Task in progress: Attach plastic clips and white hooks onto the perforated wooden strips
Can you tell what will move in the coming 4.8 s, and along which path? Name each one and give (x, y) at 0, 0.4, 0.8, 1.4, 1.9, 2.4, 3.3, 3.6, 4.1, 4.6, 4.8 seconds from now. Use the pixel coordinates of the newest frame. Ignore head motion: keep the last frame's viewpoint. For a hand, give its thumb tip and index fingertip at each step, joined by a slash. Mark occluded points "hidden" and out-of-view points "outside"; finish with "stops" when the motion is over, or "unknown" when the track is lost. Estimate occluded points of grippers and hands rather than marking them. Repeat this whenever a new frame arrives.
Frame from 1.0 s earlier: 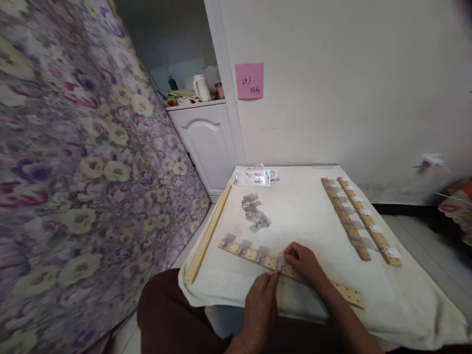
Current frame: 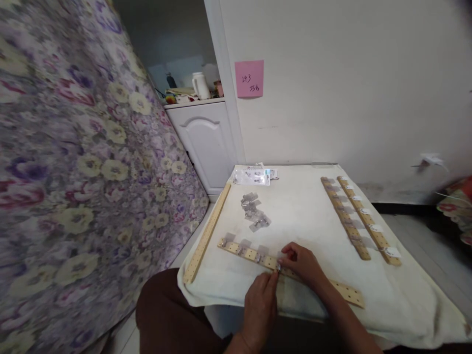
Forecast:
translucent plastic clip: hidden hidden hidden hidden hidden hidden (285, 231) (300, 253) (294, 254) (303, 261) (305, 263)
left hand: (269, 292)/(279, 272) (269, 291)/(280, 272) (269, 291)/(280, 273) (268, 293)/(279, 273) (269, 289)/(278, 275) (250, 228)/(253, 226) (282, 228)/(281, 230) (292, 249)/(295, 253) (290, 259)/(288, 260) (301, 272)/(294, 274) (298, 288)/(296, 294)
right hand: (282, 260)/(284, 255) (283, 260)/(284, 254) (282, 260)/(284, 254) (283, 260)/(284, 253) (294, 252)/(290, 250) (297, 247)/(294, 246) (301, 243)/(295, 244) (306, 244)/(295, 250) (303, 257)/(302, 256) (303, 252)/(301, 254) (306, 256)/(303, 255)

